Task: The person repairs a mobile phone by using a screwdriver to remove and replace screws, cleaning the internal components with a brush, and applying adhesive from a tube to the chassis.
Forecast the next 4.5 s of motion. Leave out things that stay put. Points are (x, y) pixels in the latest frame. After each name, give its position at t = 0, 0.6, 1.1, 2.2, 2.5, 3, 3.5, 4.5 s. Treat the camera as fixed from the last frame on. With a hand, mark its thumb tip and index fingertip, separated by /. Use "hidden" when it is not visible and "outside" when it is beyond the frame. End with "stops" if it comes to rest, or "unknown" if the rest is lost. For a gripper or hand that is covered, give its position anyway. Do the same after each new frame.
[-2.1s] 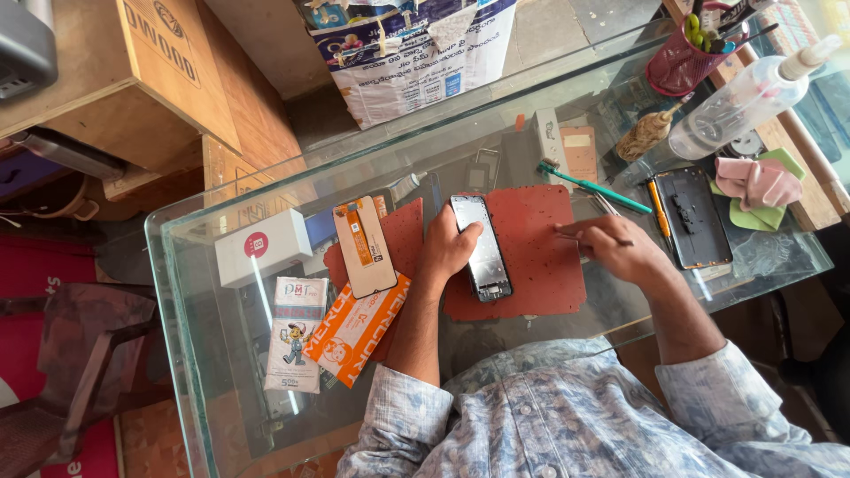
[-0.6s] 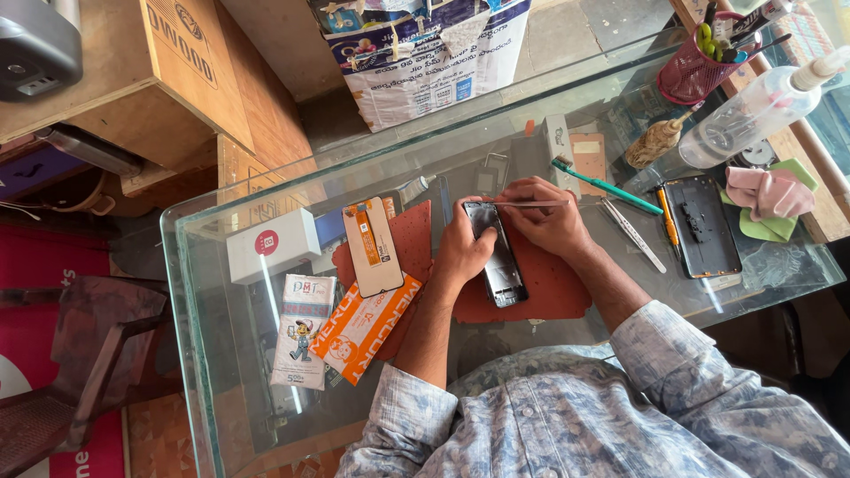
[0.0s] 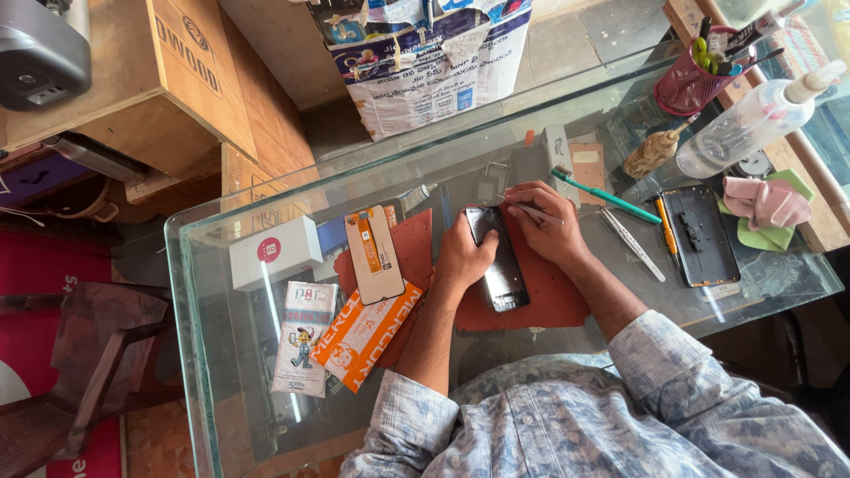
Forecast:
opened phone chassis: (498, 259) (498, 255) (455, 139) (505, 254) stops
thin metal tweezers: (534, 212) (537, 210) (548, 56) (532, 186) (534, 185) (544, 194) (564, 259) (538, 189)
left hand: (492, 232)/(483, 220) (492, 226)/(484, 214) (451, 114)/(437, 115) (497, 225)/(489, 215) stops
right hand: (512, 209)/(510, 199) (513, 209)/(519, 194) (516, 65)/(519, 60) (523, 195)/(524, 185) (522, 195)/(525, 186) (525, 210)/(531, 204) (545, 262)/(549, 258) (518, 196)/(521, 190)

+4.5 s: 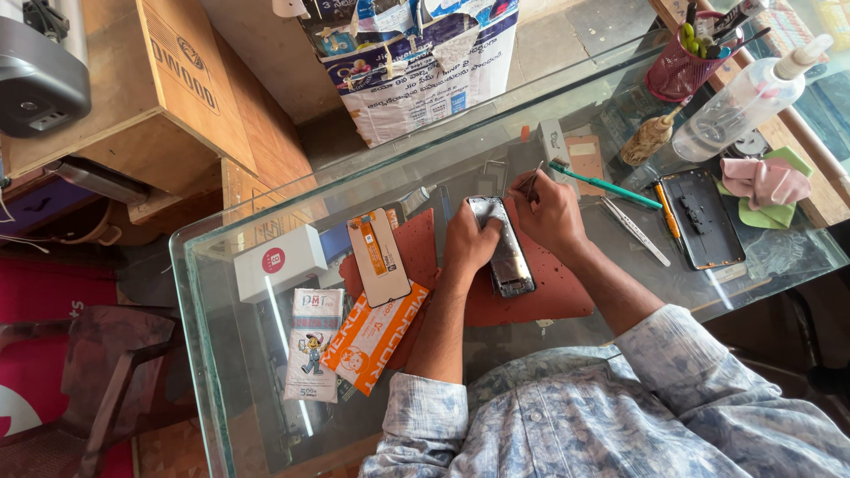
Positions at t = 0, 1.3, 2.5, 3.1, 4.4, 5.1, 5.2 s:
thin metal tweezers: (534, 183) (566, 262) (518, 180) (528, 181) (555, 225) (551, 227) (545, 216)
right hand: (514, 192)/(517, 185) (548, 268)/(549, 262) (509, 190)/(510, 184) (516, 189)/(519, 183) (536, 240)/(540, 234) (535, 241)/(537, 235) (528, 224)/(531, 219)

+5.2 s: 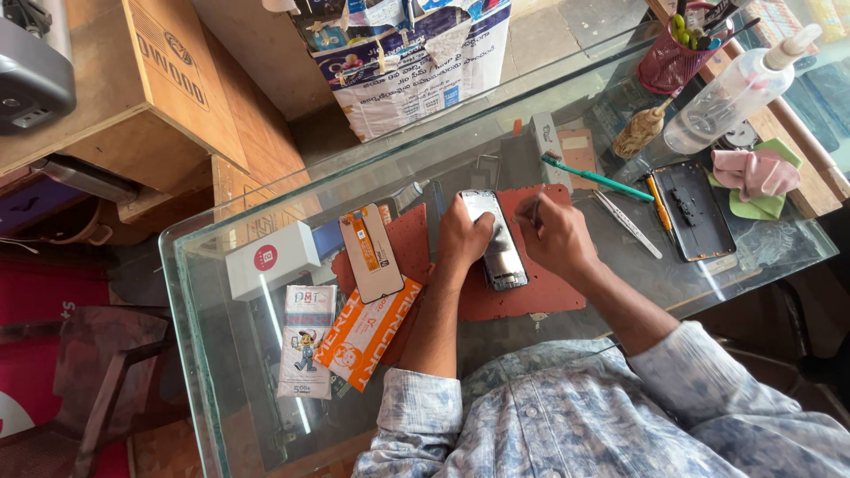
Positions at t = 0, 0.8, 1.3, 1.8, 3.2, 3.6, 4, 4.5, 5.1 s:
opened phone chassis: (494, 240) (496, 240) (493, 238) (493, 237) (495, 238) (474, 202) (477, 205) (476, 207) (477, 215)
thin metal tweezers: (538, 210) (511, 176) (539, 211) (558, 250) (524, 178) (554, 184) (551, 191) (546, 188) (544, 189)
left hand: (486, 214)/(476, 204) (490, 211)/(478, 204) (484, 212)/(476, 204) (483, 212)/(477, 205) (487, 212)/(479, 202) (465, 191)/(439, 181) (468, 203)/(427, 168) (468, 205)/(438, 164) (467, 215)/(436, 180)
right hand: (520, 219)/(524, 213) (500, 185)/(504, 178) (524, 224)/(527, 217) (536, 267)/(541, 262) (512, 183)/(514, 176) (532, 192)/(536, 181) (528, 196)/(522, 193) (526, 196)/(522, 191) (532, 193)/(532, 190)

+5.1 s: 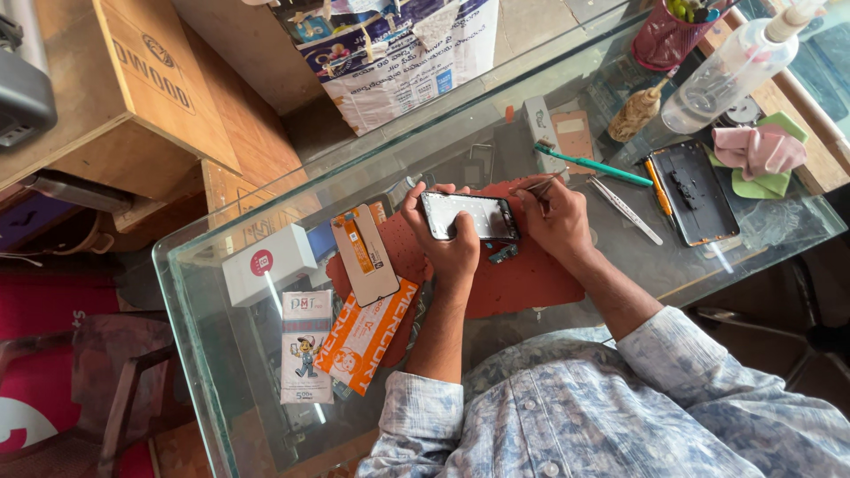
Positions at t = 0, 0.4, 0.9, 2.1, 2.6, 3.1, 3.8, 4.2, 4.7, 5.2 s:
thin metal tweezers: (537, 186) (546, 184) (549, 214) (554, 207) (551, 212) (546, 220) (551, 213) (546, 229) (552, 219) (544, 187)
right hand: (524, 191)/(524, 188) (523, 191)/(522, 189) (526, 214)/(531, 213) (536, 215)/(534, 213) (535, 218)/(534, 216) (533, 228)/(536, 226) (530, 209)/(530, 209) (539, 233)/(536, 233) (536, 218)/(537, 218) (521, 183)/(522, 190)

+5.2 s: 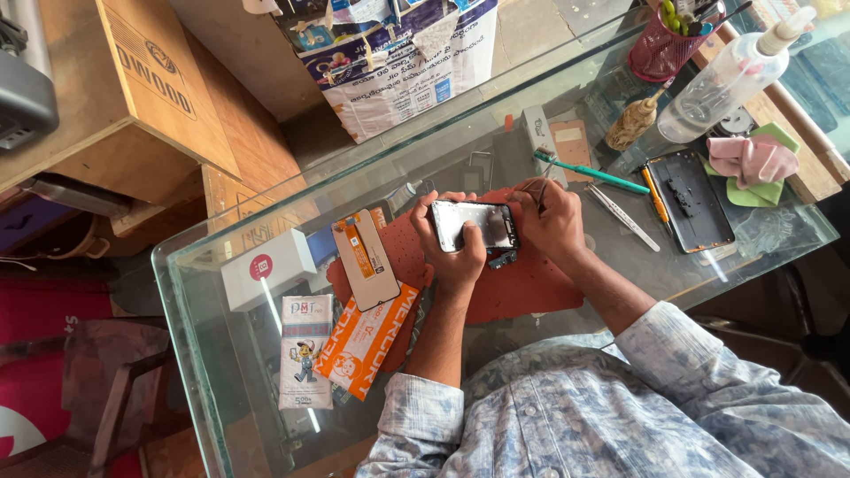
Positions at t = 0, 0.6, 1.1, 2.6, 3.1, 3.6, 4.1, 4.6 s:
thin metal tweezers: (543, 193) (542, 191) (551, 193) (545, 191) (546, 230) (542, 191) (549, 182) (585, 216)
right hand: (520, 188)/(521, 195) (522, 191)/(522, 196) (524, 193)/(525, 191) (523, 193)/(525, 195) (537, 237)/(538, 235) (519, 191)/(517, 193) (526, 193)/(527, 193) (553, 229)/(552, 230)

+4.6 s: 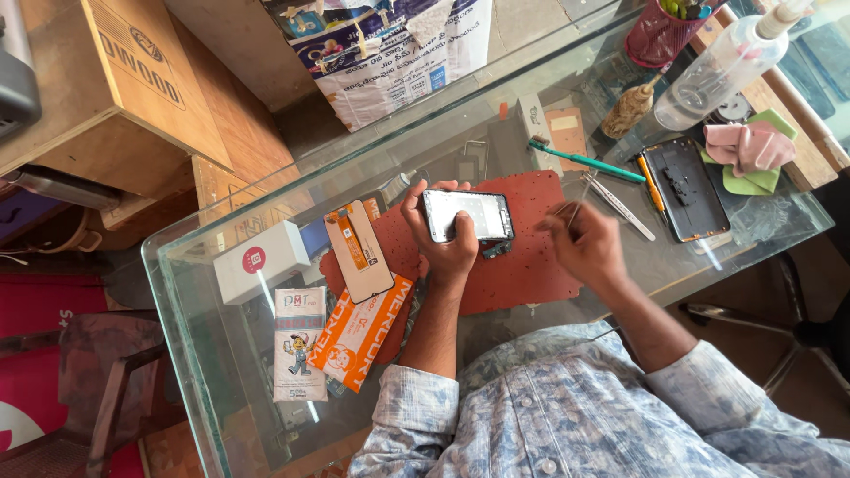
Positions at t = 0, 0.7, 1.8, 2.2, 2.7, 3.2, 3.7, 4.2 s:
opened phone chassis: (467, 216) (481, 222) (477, 233) stops
thin metal tweezers: (579, 206) (553, 200) stops
green toothbrush: (587, 161) (587, 161) (514, 211) (508, 207) (530, 236) (545, 265) (534, 253) (531, 251)
left hand: (459, 216)/(424, 181) (469, 201)/(463, 191) (461, 203)/(455, 203) stops
right hand: (547, 219)/(546, 220) (616, 143)/(655, 109) (513, 221)/(488, 183) (491, 206)/(477, 179) (526, 240)/(500, 212) (551, 271)/(518, 239) (541, 267)/(511, 226) (541, 273)/(513, 225)

